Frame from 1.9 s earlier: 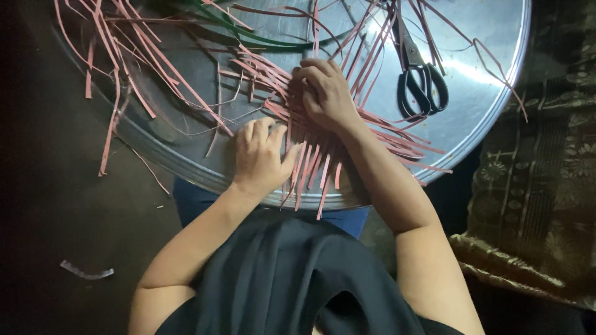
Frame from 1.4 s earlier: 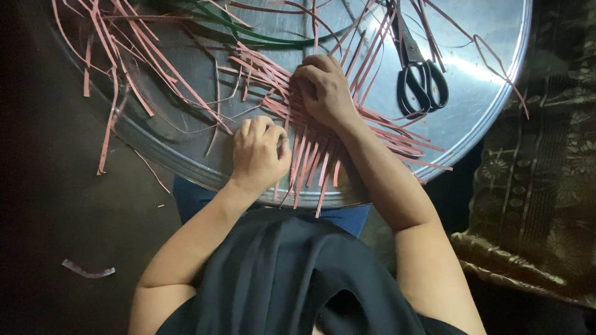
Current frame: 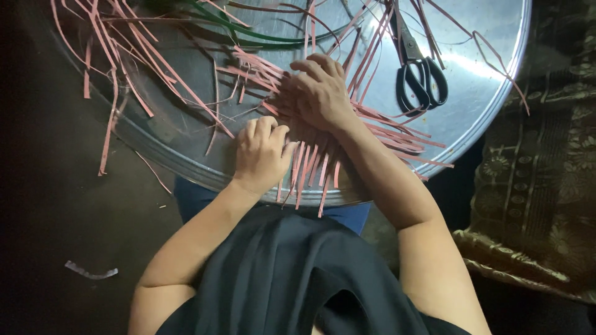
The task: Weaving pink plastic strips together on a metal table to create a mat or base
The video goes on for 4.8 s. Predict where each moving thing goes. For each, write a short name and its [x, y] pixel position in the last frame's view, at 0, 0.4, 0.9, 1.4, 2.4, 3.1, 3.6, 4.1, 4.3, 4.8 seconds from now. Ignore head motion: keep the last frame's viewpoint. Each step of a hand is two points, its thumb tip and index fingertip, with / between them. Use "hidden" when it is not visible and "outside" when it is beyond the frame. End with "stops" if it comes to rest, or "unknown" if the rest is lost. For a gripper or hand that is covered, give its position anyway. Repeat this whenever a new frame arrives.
woven pink strip mat: [317, 110] [316, 109] [315, 110] [316, 109] [328, 116] [325, 117] [331, 114] stops
left hand: [293, 142]/[285, 132] [288, 117]/[292, 88] [291, 118]/[296, 83] [295, 116]/[296, 83] [306, 134]/[309, 95] [302, 141]/[310, 100] [310, 144]/[313, 100] [163, 98]/[160, 100] [128, 98]/[125, 98] [171, 62]/[159, 74]
right hand: [303, 95]/[293, 83] [303, 92]/[295, 69] [303, 86]/[299, 72] [313, 85]/[311, 67] [336, 170]/[356, 99] [331, 178]/[345, 104] [373, 138]/[382, 99] [428, 69]/[429, 51] [413, 42]/[416, 29] [415, 35]/[416, 27]

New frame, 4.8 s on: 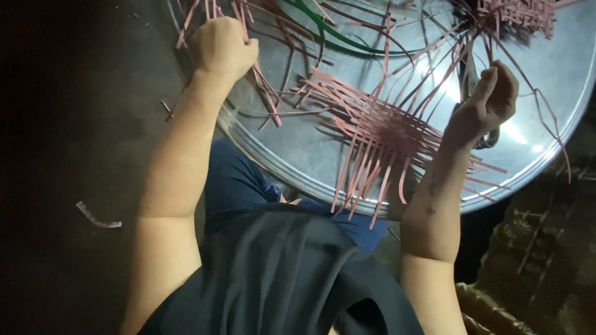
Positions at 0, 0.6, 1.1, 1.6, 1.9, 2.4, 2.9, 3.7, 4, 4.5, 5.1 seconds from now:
woven pink strip mat: [384, 126] [384, 126] [384, 126] [384, 126] [385, 133] [368, 116] [374, 114] [374, 120] stops
long pink plastic strip: [250, 56] [360, 46] [467, 62] [492, 78] [522, 83] [456, 82] [435, 92] [465, 134] [460, 135] [465, 139] [452, 140]
left hand: [253, 40]/[239, 48] [349, 6]/outside [479, 46]/[471, 47] [468, 109]/[478, 107] [419, 112]/[412, 110] [396, 94]/[392, 86] [398, 59]/[396, 68] [402, 100]/[403, 102] [391, 106]/[394, 105] [392, 105]/[404, 91] [393, 103]/[405, 90]
right hand: [491, 72]/[495, 65] [489, 73]/[491, 66] [500, 85]/[504, 76] [488, 91]/[509, 77] [525, 105]/[560, 88] [457, 80]/[455, 78] [436, 92]/[434, 92] [453, 118]/[442, 113] [441, 118]/[437, 121] [444, 115]/[437, 116] [429, 106]/[423, 104]

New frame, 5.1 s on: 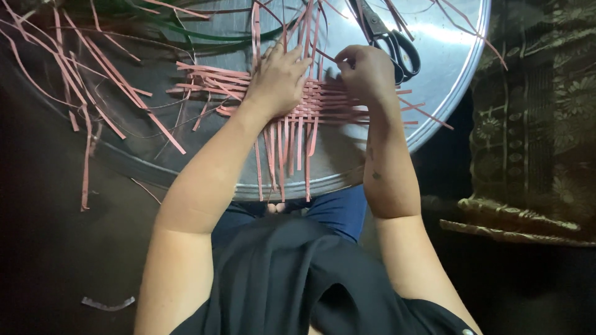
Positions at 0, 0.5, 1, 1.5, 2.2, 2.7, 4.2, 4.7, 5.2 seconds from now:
long pink plastic strip: [377, 84] [380, 83] [383, 73] [385, 76] [443, 31] [489, 44] [438, 32] [428, 35] [437, 23]
left hand: [305, 76]/[312, 58] [310, 78]/[311, 56] [305, 76]/[308, 57] [307, 79]/[308, 58] [316, 83]/[315, 54] [312, 75]/[314, 63] unknown
right hand: [341, 62]/[335, 62] [335, 58]/[329, 57] [336, 47]/[333, 43] [341, 40]/[347, 49] [468, 35]/[463, 26] [507, 49]/[508, 34] [472, 24]/[458, 18] [469, 24]/[458, 18] [469, 17]/[460, 9]

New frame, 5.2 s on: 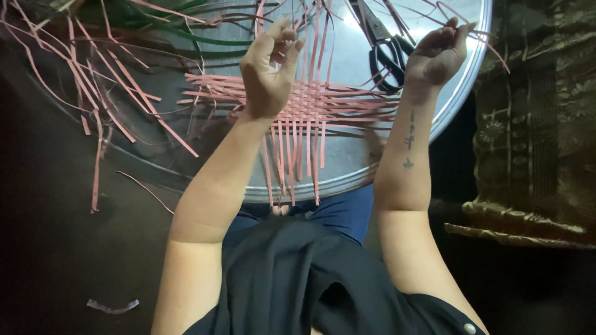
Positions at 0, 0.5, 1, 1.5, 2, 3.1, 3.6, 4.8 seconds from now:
long pink plastic strip: [438, 33] [392, 19] [371, 34] [395, 74] [403, 79] [395, 79] [391, 75] [386, 71]
left hand: [300, 45]/[289, 22] [290, 43]/[293, 43] [294, 50]/[297, 52] [312, 60]/[307, 58] [311, 85]/[314, 68] [310, 78]/[314, 65] [309, 61]/[299, 67] [297, 62]/[301, 61]
right hand: [470, 28]/[460, 20] [458, 28]/[463, 15] [351, 46]/[357, 32] [357, 58]/[360, 64] [360, 57]/[358, 63] [340, 56]/[335, 57] [339, 59]/[334, 60] [335, 62]/[330, 62]

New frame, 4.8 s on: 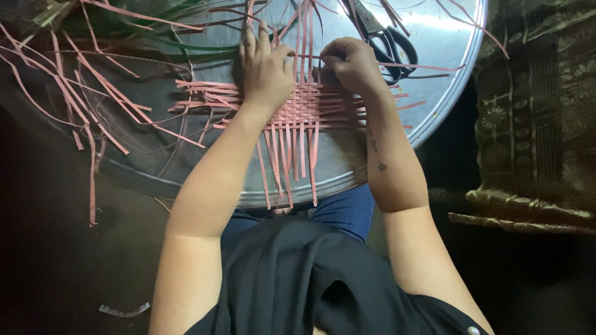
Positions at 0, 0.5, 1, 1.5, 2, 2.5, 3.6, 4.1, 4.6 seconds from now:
long pink plastic strip: [380, 64] [382, 64] [374, 74] [372, 74] [376, 75] [374, 68] stops
left hand: [288, 60]/[292, 58] [288, 58]/[287, 63] [275, 55]/[275, 65] [275, 50]/[273, 61] [275, 51]/[277, 56] [281, 58]/[284, 64] [275, 68]/[280, 70] [273, 68]/[288, 64] [284, 65]/[282, 69]
right hand: [327, 58]/[322, 58] [326, 56]/[325, 57] [322, 63]/[323, 64] [293, 60]/[291, 56] [295, 63]/[298, 64] stops

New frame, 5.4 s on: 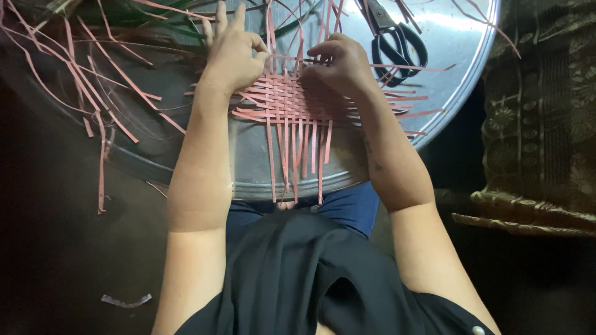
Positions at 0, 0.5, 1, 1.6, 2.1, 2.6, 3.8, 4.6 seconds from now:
woven pink strip mat: [299, 99] [300, 99] [300, 99] [310, 102] stops
long pink plastic strip: [361, 63] [363, 60] [368, 61] [374, 58] stops
left hand: [266, 52]/[267, 62] [269, 56]/[267, 65] [276, 61]/[272, 67] [293, 41]/[296, 43] [290, 45]/[285, 49] [279, 59]/[283, 46] [286, 55]/[294, 48] [278, 60]/[289, 42]
right hand: [303, 68]/[309, 54] [318, 50]/[317, 42] [303, 60]/[296, 50] [309, 65]/[303, 64] [305, 66]/[304, 64] stops

